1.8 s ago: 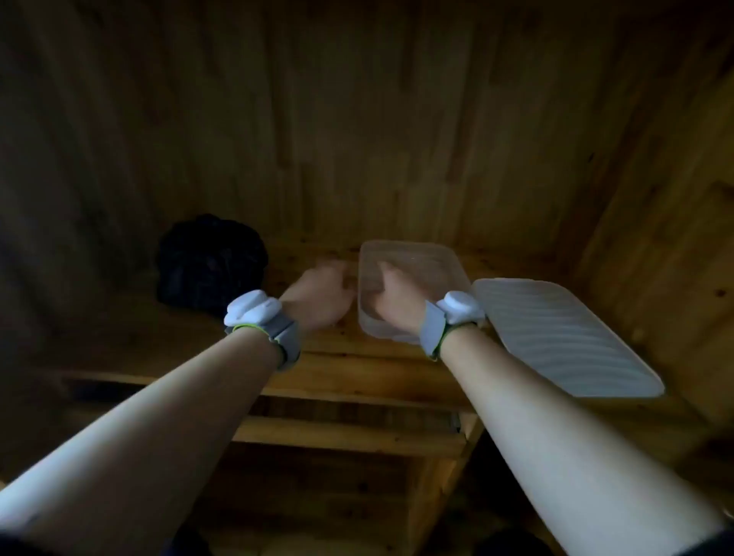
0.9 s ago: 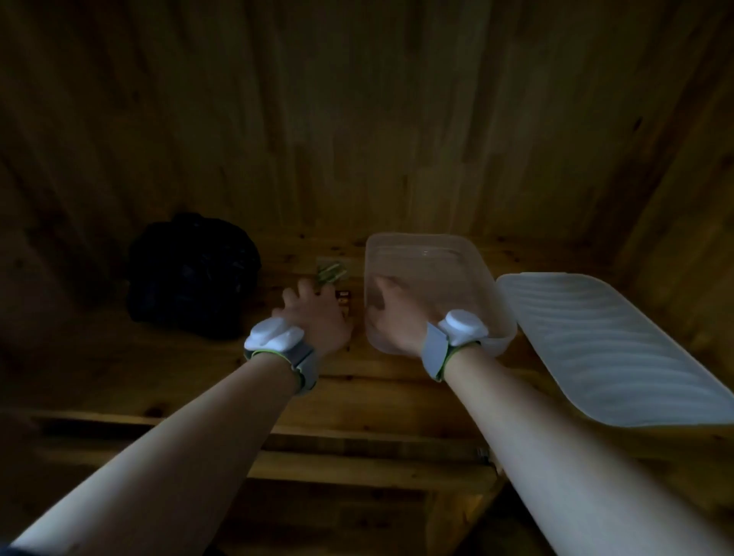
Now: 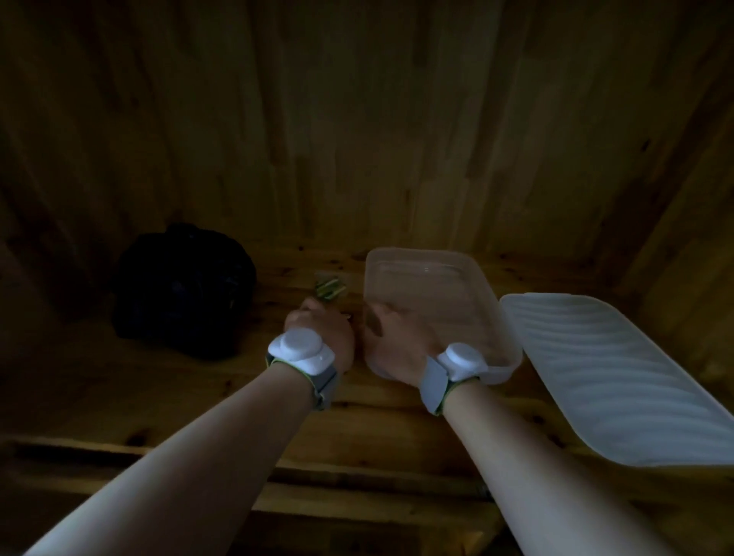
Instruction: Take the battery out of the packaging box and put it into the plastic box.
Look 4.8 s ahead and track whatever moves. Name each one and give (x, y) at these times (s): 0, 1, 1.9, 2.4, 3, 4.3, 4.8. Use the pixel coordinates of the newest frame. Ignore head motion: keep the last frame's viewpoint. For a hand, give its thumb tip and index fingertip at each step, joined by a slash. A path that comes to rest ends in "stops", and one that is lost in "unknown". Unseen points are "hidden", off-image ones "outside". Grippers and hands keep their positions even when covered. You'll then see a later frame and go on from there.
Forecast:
red and white battery blister pack: (342, 318) (338, 268) (399, 272) (421, 285) stops
left hand: (325, 325)/(310, 324) (326, 287)/(327, 262) (388, 274)/(387, 250) (413, 279)/(419, 262) (417, 297)/(414, 263) (420, 298)/(413, 263) (414, 296)/(411, 262)
right hand: (359, 319)/(366, 326) (364, 319)/(366, 304) (396, 285)/(397, 274) (412, 294)/(420, 281) (412, 295)/(426, 273) (412, 301)/(426, 271) (413, 302)/(427, 273)

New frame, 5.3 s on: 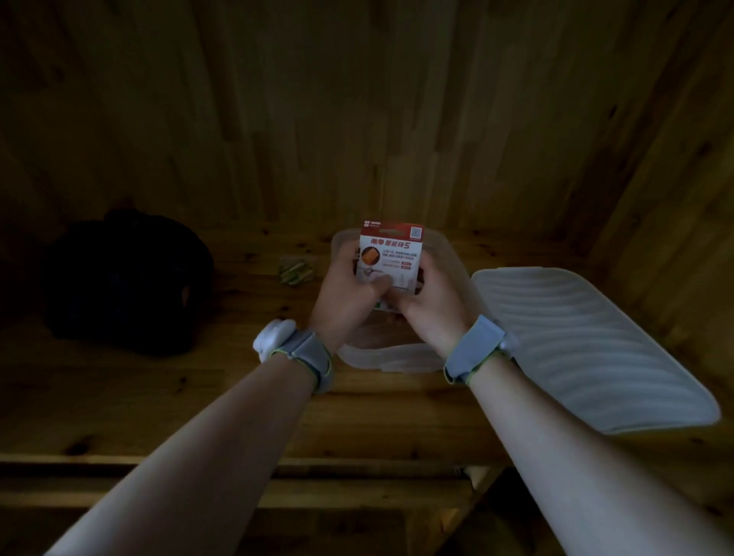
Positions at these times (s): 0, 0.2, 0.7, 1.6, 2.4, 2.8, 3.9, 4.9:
red and white battery blister pack: (389, 266) (390, 264) (391, 267) (398, 267) (398, 267) (406, 266) (404, 268) (399, 269)
left hand: (388, 279)/(380, 243) (379, 270)/(378, 242) (384, 278)/(383, 250) (387, 297)/(386, 249) (387, 287)/(379, 236) (386, 284)/(387, 280) (393, 285)/(379, 262) (387, 297)/(378, 259)
right hand: (378, 282)/(391, 252) (381, 280)/(393, 250) (382, 282)/(388, 260) (391, 277)/(397, 254) (393, 276)/(397, 258) (391, 273)/(391, 259) (393, 264)/(392, 260) (389, 262)/(397, 258)

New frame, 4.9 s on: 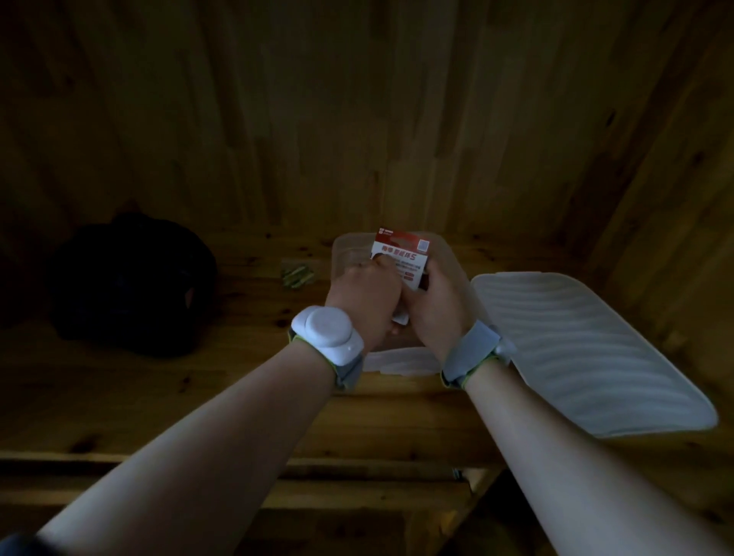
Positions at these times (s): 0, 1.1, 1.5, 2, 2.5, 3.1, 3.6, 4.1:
red and white battery blister pack: (399, 273) (402, 270) (415, 274) (408, 284) (420, 276) (418, 276) (414, 280) (443, 268)
black and gold battery: hidden hidden hidden hidden hidden hidden (388, 296) (372, 301)
left hand: (387, 300)/(379, 263) (358, 287)/(379, 277) (373, 291)/(397, 280) (381, 294)/(389, 286) (401, 297)/(403, 283) (410, 298)/(403, 277) (392, 296)/(390, 285) (367, 299)/(369, 295)
right hand: (390, 266)/(397, 262) (402, 265)/(408, 257) (416, 268)/(418, 251) (408, 275)/(410, 257) (420, 273)/(424, 253) (423, 270)/(425, 255) (411, 279)/(411, 257) (441, 269)/(451, 257)

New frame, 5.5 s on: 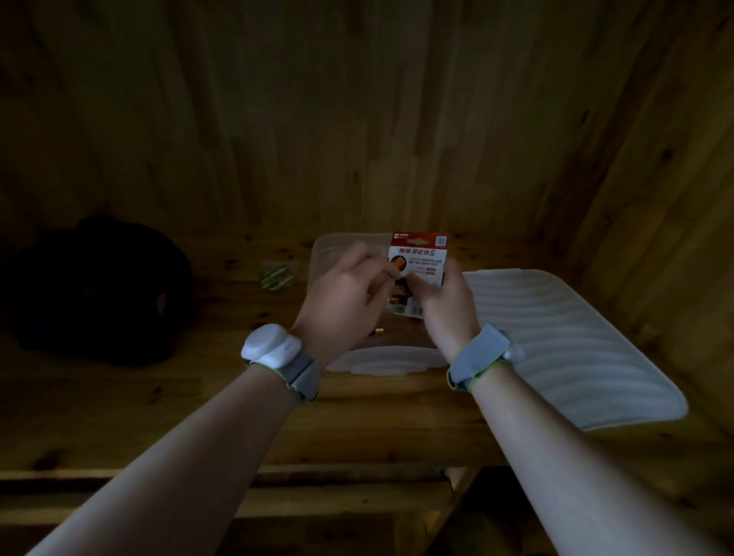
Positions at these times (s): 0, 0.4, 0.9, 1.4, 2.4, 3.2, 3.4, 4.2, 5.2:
red and white battery blister pack: (415, 274) (410, 276) (402, 280) (397, 282) (404, 278) (412, 267) (426, 266) (430, 265) (417, 271)
black and gold battery: hidden hidden hidden hidden (378, 280) (363, 286) (377, 298) (402, 323) (402, 330)
left hand: (390, 280)/(397, 273) (392, 302)/(400, 290) (395, 310)/(393, 291) (387, 313)/(383, 302) (356, 279)/(362, 276) (355, 284)/(366, 274) (362, 291)/(372, 284) (393, 321)/(398, 313) (374, 266)/(378, 260)
right hand: (410, 269)/(416, 261) (402, 271)/(407, 260) (403, 279)/(404, 267) (399, 277)/(397, 266) (422, 265)/(412, 261) (423, 259)/(420, 253) (438, 255)/(434, 252) (443, 256)/(438, 255) (428, 260)/(422, 257)

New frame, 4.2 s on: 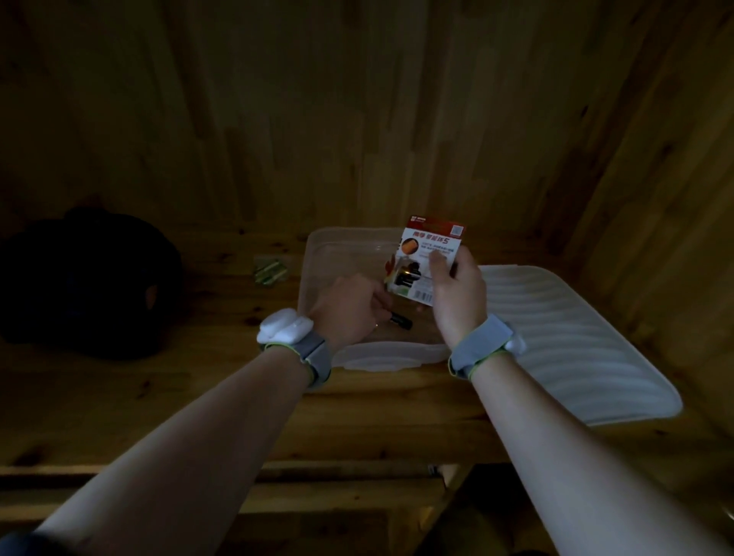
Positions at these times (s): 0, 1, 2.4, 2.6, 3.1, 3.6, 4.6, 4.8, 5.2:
red and white battery blister pack: (425, 260) (412, 265) (393, 274) (397, 272) (403, 269) (395, 274) (418, 263) stops
black and gold battery: hidden hidden (383, 294) (385, 291) (384, 291) (384, 297) (357, 270) (362, 294) (361, 312)
left hand: (387, 316)/(393, 308) (368, 260)/(373, 254) (385, 299)/(380, 281) (388, 299)/(384, 277) (383, 297)/(387, 282) (386, 304)/(383, 286) (341, 274)/(346, 266) (353, 291)/(355, 290) (354, 302)/(354, 303)
right hand: (439, 250)/(434, 249) (423, 254)/(418, 251) (405, 262)/(399, 252) (410, 261)/(403, 254) (414, 258)/(406, 251) (408, 262)/(401, 254) (433, 254)/(427, 251) stops

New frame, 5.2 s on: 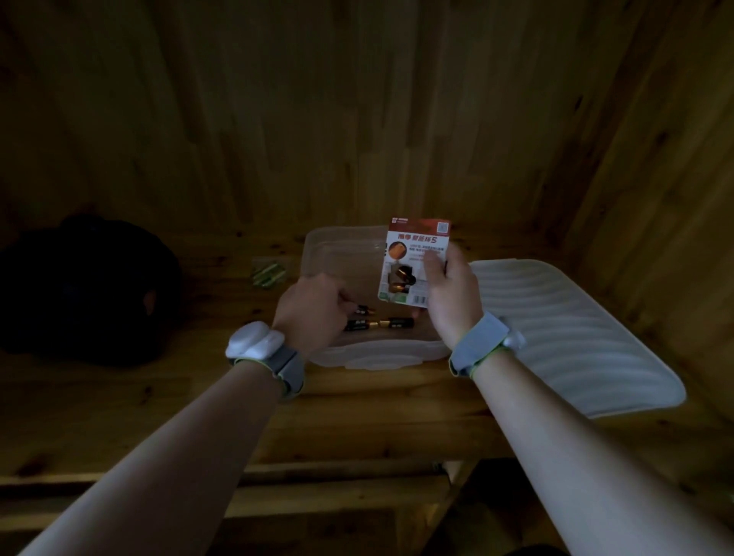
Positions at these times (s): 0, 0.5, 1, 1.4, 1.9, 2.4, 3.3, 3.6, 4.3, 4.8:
red and white battery blister pack: (414, 261) (415, 261) (412, 262) (405, 267) (398, 269) (392, 276) (396, 271) (405, 266) (422, 258) (422, 259)
black and gold battery: hidden hidden hidden hidden hidden (389, 294) (389, 288) (373, 272) (385, 295) (400, 306)
left hand: (353, 301)/(353, 302) (352, 303)/(353, 306) (339, 281)/(344, 283) (384, 280)/(390, 269) (386, 299)/(387, 288) (385, 296)/(378, 291) (380, 289)/(381, 274) (354, 271)/(358, 268) (373, 289)/(378, 287) (400, 296)/(375, 301)
right hand: (430, 250)/(423, 247) (431, 249)/(424, 249) (430, 250)/(423, 248) (417, 253)/(410, 248) (409, 258)/(403, 252) (406, 259)/(397, 249) (410, 256)/(402, 251) (419, 252)/(410, 247) (438, 247)/(427, 248) (438, 248)/(429, 246)

